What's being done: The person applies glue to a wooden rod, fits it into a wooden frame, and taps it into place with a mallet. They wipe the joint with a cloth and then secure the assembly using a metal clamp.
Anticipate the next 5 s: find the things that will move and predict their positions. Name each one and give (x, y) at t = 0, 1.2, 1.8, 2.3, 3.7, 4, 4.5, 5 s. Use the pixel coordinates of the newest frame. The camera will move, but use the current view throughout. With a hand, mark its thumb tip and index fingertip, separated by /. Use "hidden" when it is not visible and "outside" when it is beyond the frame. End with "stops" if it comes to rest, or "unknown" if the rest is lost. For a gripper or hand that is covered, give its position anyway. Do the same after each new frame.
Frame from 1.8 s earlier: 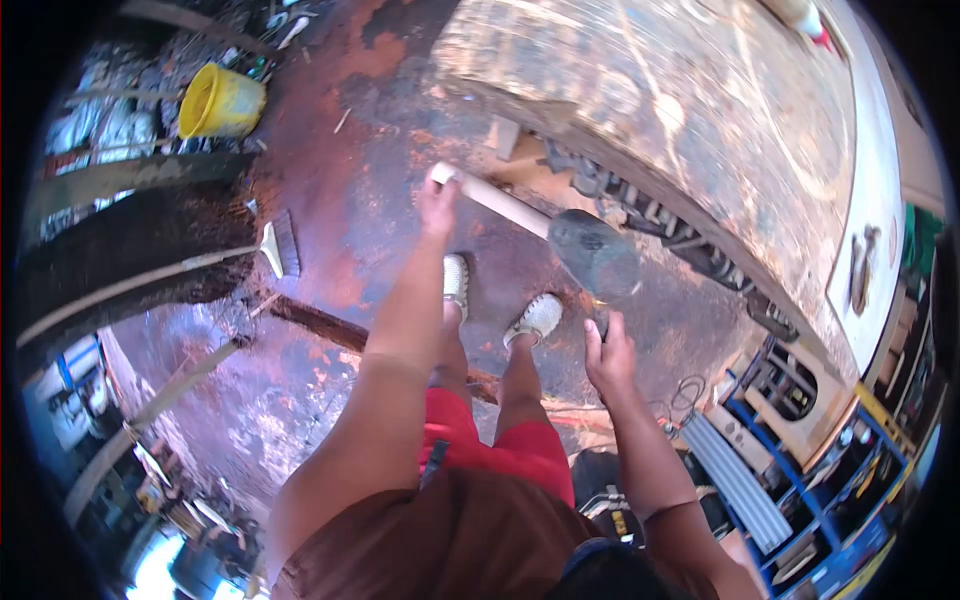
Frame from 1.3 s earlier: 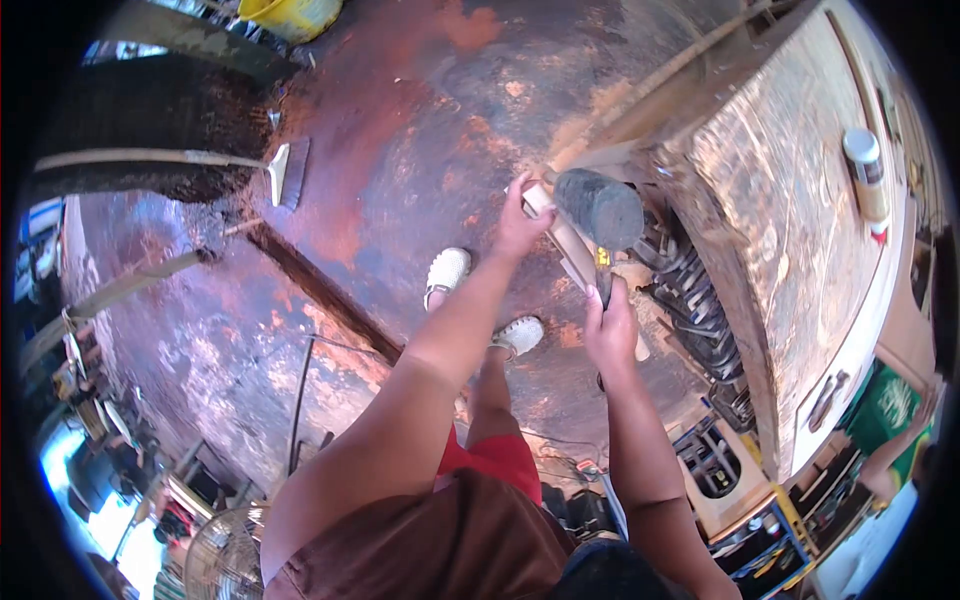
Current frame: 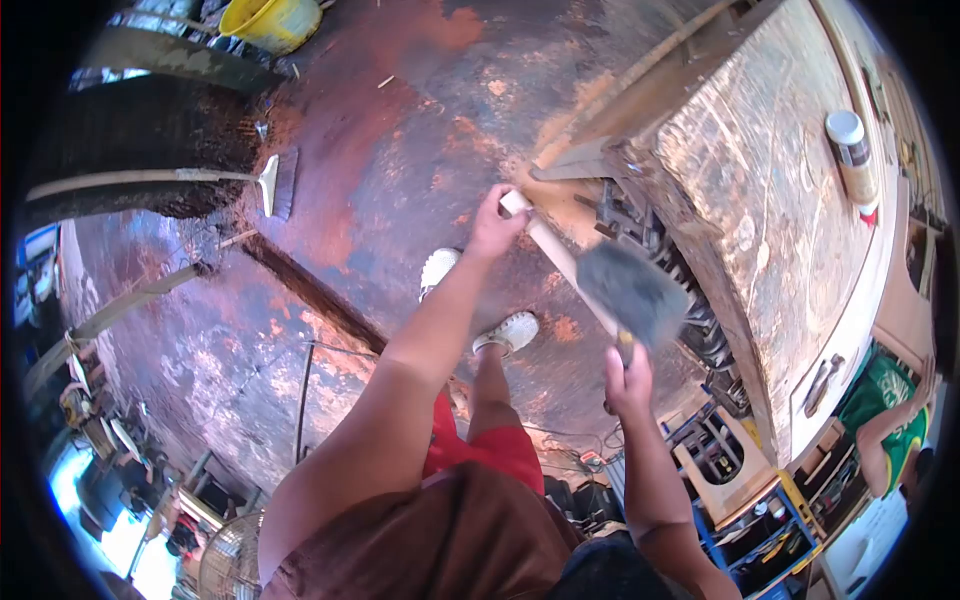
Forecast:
arched wooden frame with rounded top rail: (562, 259) (602, 298) (565, 270) (611, 363) hidden hidden hidden hidden
black rubber mallet with yellow and black handle: (626, 330) (814, 387) stops
left hand: (525, 209)/(519, 186) (565, 273)/(579, 260) (479, 216)/(504, 170) (503, 273)/(513, 235) unknown
right hand: (610, 347)/(616, 337) (631, 373)/(664, 350) (596, 329)/(607, 313) (683, 421)/(700, 400) unknown

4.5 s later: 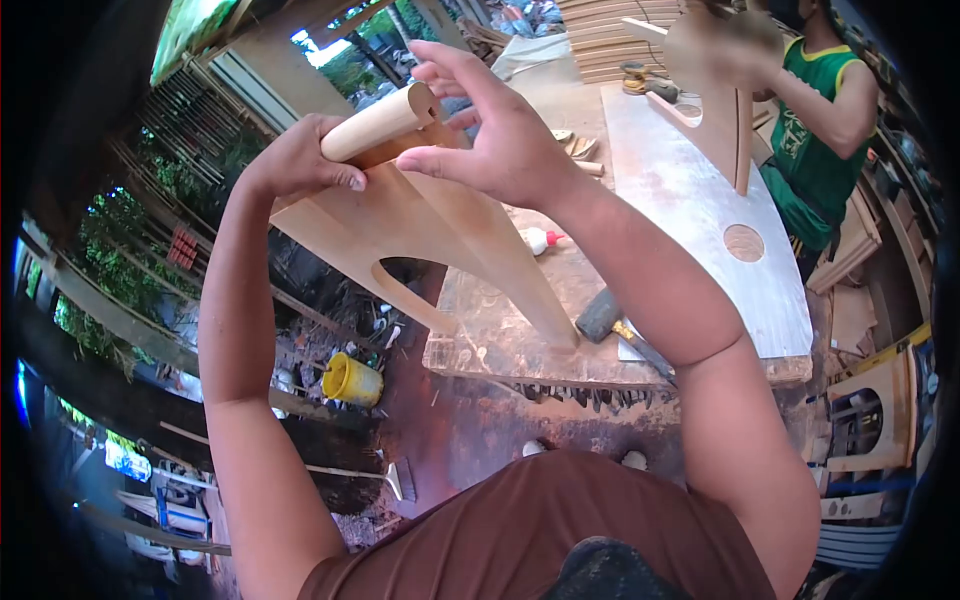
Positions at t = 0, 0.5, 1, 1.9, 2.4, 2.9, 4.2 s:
arched wooden frame with rounded top rail: (413, 217) (400, 221) (382, 233) (379, 238) (386, 233) (383, 229) (350, 229)
black rubber mallet with yellow and black handle: (622, 330) (622, 330) (643, 305) outside outside hidden (245, 65)
left hand: (368, 189)/(366, 148) (363, 181)/(357, 153) (367, 179)/(355, 150) (366, 192)/(350, 134) (371, 188)/(361, 138) (374, 178)/(364, 134) (307, 201)/(303, 171)
right hand: (404, 165)/(422, 47) (625, 325)/(634, 292) (660, 331)/(663, 313) outside outside outside (274, 85)/(272, 66)

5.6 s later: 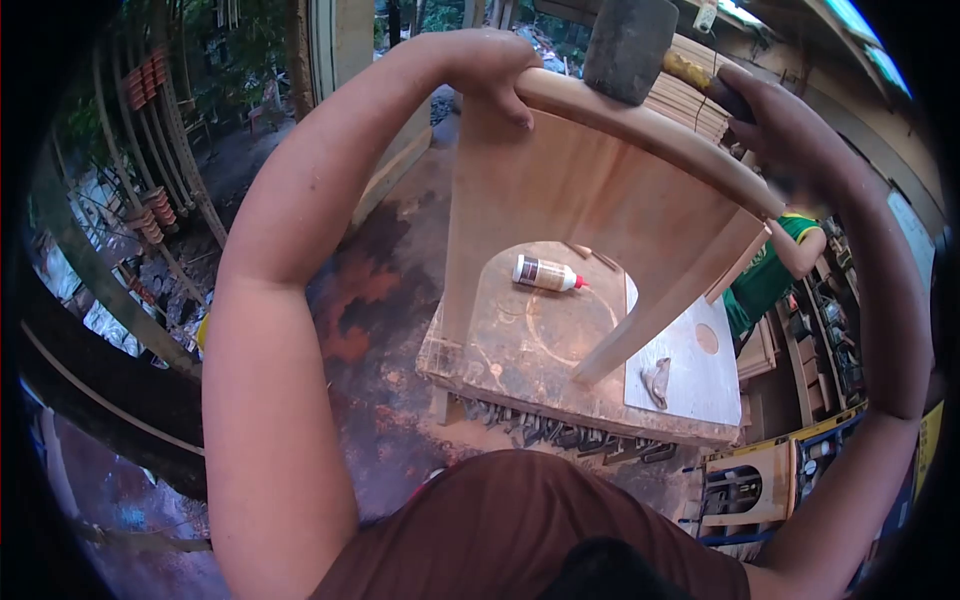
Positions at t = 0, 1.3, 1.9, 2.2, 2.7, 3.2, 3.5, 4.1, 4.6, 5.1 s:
arched wooden frame with rounded top rail: (578, 198) (600, 196) (617, 204) (637, 215) (691, 254) (702, 259) (701, 258) (672, 242) (623, 235) (605, 214)
black rubber mallet with yellow and black handle: (687, 70) (880, 175) (852, 209) (863, 280) (761, 378) (730, 373) (824, 303) (876, 197) (838, 130) outside
left hand: (514, 120)/(521, 81) (516, 106)/(494, 63) (521, 116)/(488, 63) (578, 116)/(524, 21) (714, 214)/(707, 159) (723, 228)/(712, 178) (726, 222)/(714, 181) (723, 213)/(712, 171) (674, 192)/(653, 118) (662, 185)/(642, 115)
right hand: (738, 115)/(721, 77) (821, 75)/(828, 71) (860, 246)/(855, 225) (839, 302)/(846, 287) (725, 399)/(726, 393) (700, 392)/(697, 388) (790, 310)/(788, 294) (868, 202)/(863, 182) (853, 166)/(847, 126) (641, 39)/(631, 16)

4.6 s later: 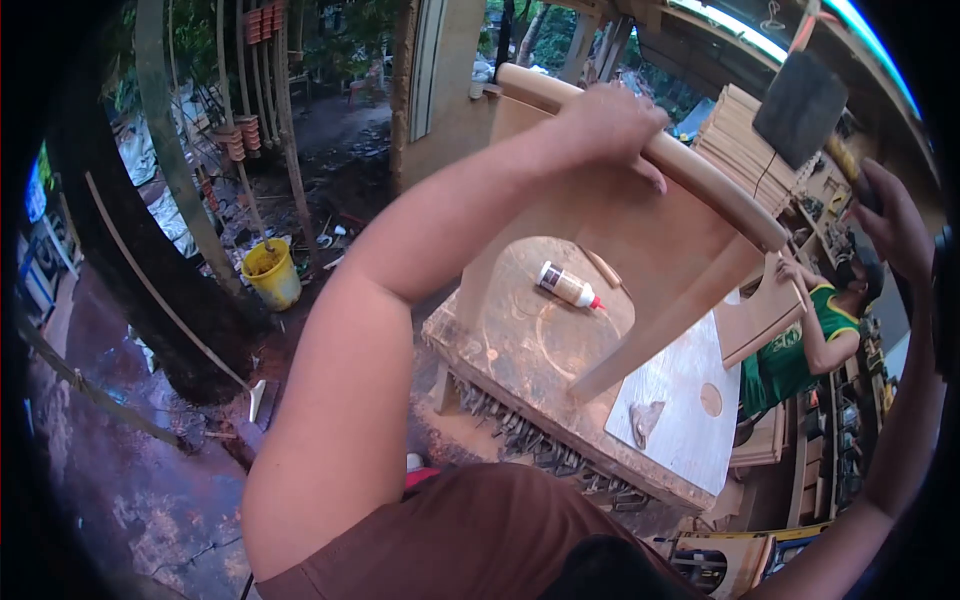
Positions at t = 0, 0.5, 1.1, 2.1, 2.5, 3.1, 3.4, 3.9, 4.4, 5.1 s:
arched wooden frame with rounded top rail: (607, 225) (596, 205) (622, 216) (688, 264) (689, 263) (681, 252) (682, 249) (684, 249) (680, 247) (673, 243)
black rubber mallet with yellow and black handle: (840, 154) (584, 23) (758, 409) (689, 431) stops
stained whitish cloth: (645, 421) (645, 421) (645, 421) (657, 408) (761, 269) (758, 288) (761, 307) (745, 274) (754, 289) (764, 284)
left hand: (659, 193)/(651, 129) (648, 185)/(640, 124) (662, 178)/(658, 128) (716, 235)/(707, 183) (719, 232)/(710, 186) (711, 233)/(704, 178) (714, 230)/(709, 179) (714, 228)/(708, 179) (713, 227)/(708, 175) (703, 224)/(701, 173)
right hand: (859, 198)/(857, 158) (621, 50)/(621, 35) (739, 428)/(747, 427) (660, 411)/(666, 404) (751, 292)/(761, 263) (755, 307)/(769, 275) (770, 322)/(777, 301) (745, 283)/(755, 257) (743, 271)/(755, 272) (748, 272)/(772, 267)

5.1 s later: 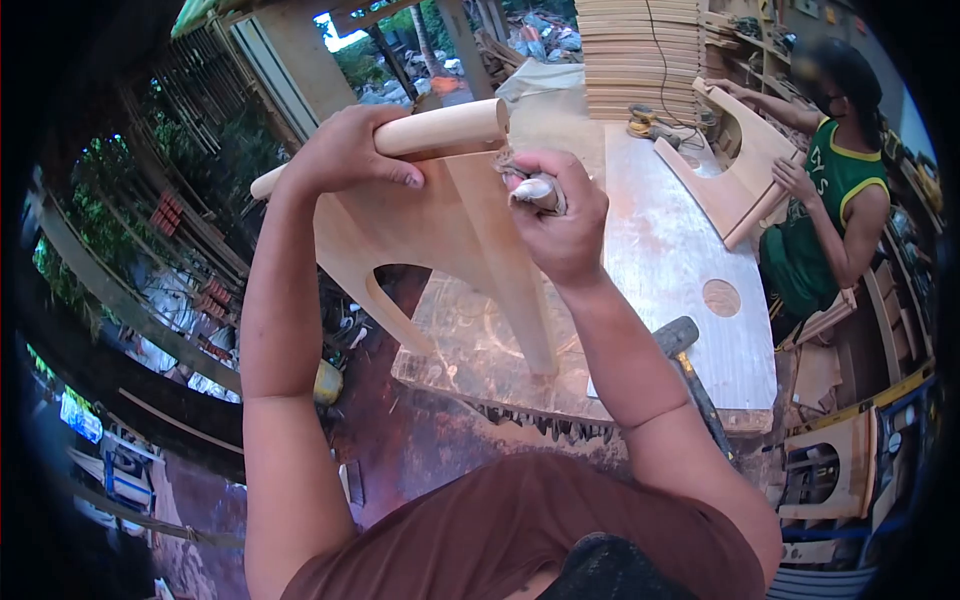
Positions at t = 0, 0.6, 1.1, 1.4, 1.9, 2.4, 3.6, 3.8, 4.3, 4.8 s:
arched wooden frame with rounded top rail: (410, 228) (419, 230) (415, 231) (418, 232) (418, 235) (396, 227) (390, 210) stops
stained whitish cloth: (531, 187) (543, 184) (578, 186) (600, 247) (613, 316) (632, 334) (481, 191) (471, 193) (504, 187) (583, 164)
left hand: (418, 186)/(404, 132) (422, 187)/(410, 134) (421, 183)/(411, 127) (420, 179)/(412, 130) (424, 181)/(410, 130) (416, 182)/(402, 126) (400, 157)/(398, 118) (405, 152)/(398, 113) stops
right hand: (501, 190)/(521, 159) (519, 182)/(533, 158) (558, 181)/(567, 160) (602, 237)/(594, 220) (617, 298)/(614, 289) (641, 291)/(623, 309) (469, 144)/(467, 134) (454, 137)/(451, 127) (483, 125)/(479, 112) (579, 111)/(576, 90)

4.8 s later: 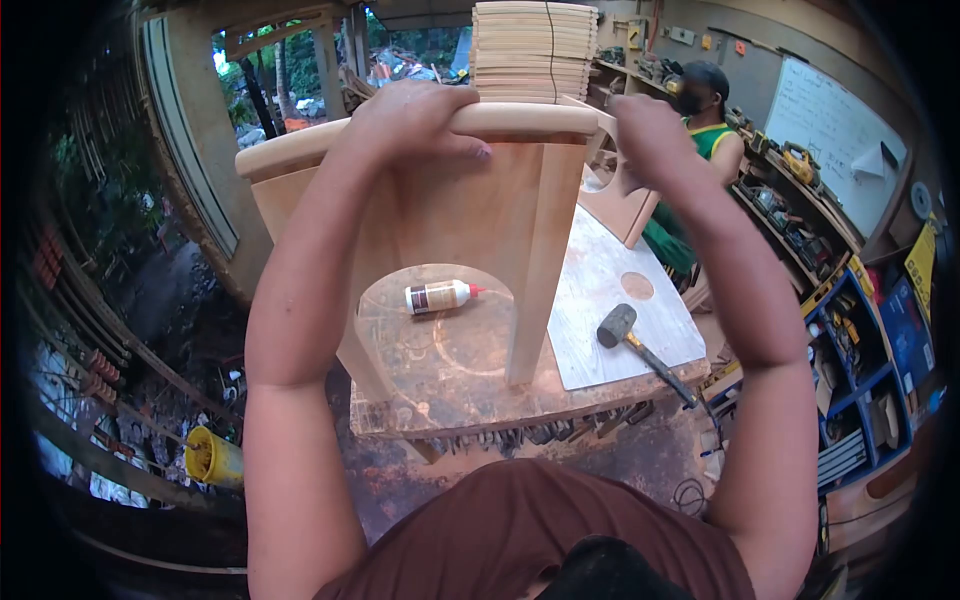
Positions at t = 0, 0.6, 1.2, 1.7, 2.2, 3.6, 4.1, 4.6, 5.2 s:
arched wooden frame with rounded top rail: (438, 213) (437, 210) (425, 226) (428, 233) (404, 225) (456, 220) (442, 216) (407, 217) (410, 215)
stained whitish cloth: (624, 177) (592, 190) (586, 198) (623, 199) (673, 269) (630, 327) (600, 181) (581, 189) (599, 189)
left hand: (485, 151)/(468, 103) (484, 149)/(463, 104) (480, 161)/(457, 120) (479, 168)/(458, 122) (408, 167)/(384, 120) (412, 137)/(383, 127) (405, 136)/(379, 124) (403, 146)/(376, 126) (406, 153)/(378, 128)
right hand: (625, 138)/(625, 122) (571, 137)/(576, 132) (579, 159)/(565, 145) (609, 145)/(601, 135) (680, 220)/(682, 211) (636, 298)/(618, 291) (597, 163)/(607, 154) (561, 134)/(568, 122) (568, 139)/(579, 129)

